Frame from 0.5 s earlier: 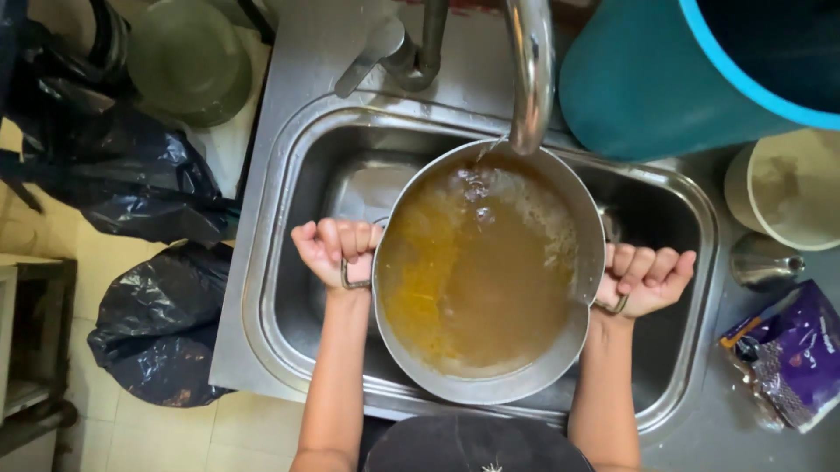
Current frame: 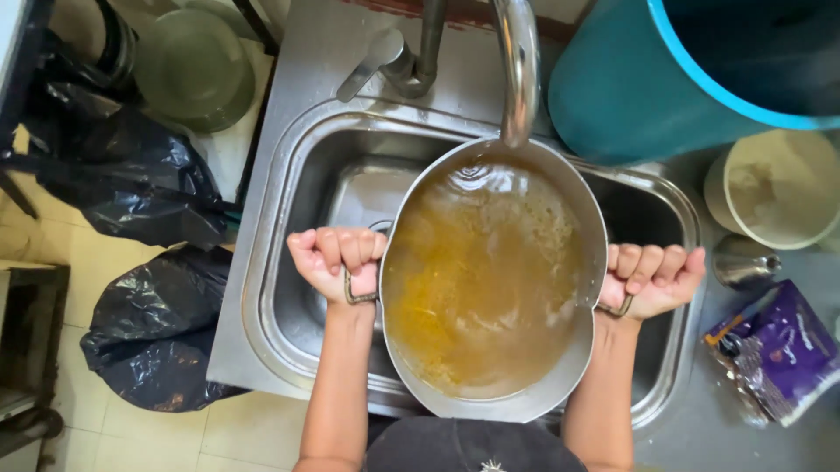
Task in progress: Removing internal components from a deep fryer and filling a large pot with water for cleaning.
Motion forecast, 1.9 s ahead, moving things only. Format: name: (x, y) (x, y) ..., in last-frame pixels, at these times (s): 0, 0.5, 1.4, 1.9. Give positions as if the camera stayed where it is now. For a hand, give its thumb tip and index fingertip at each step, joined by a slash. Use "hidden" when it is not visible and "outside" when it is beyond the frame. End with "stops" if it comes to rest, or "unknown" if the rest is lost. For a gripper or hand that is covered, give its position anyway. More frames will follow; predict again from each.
large aluminum pot with two handles: (493, 279) (482, 327) (411, 450) outside
left hand: (314, 236)/(335, 272) (212, 239)/(241, 290) (85, 430)/(132, 460) outside
right hand: (698, 252)/(658, 284) (781, 254)/(722, 299) (737, 338)/(684, 375) (694, 321)/(652, 360)

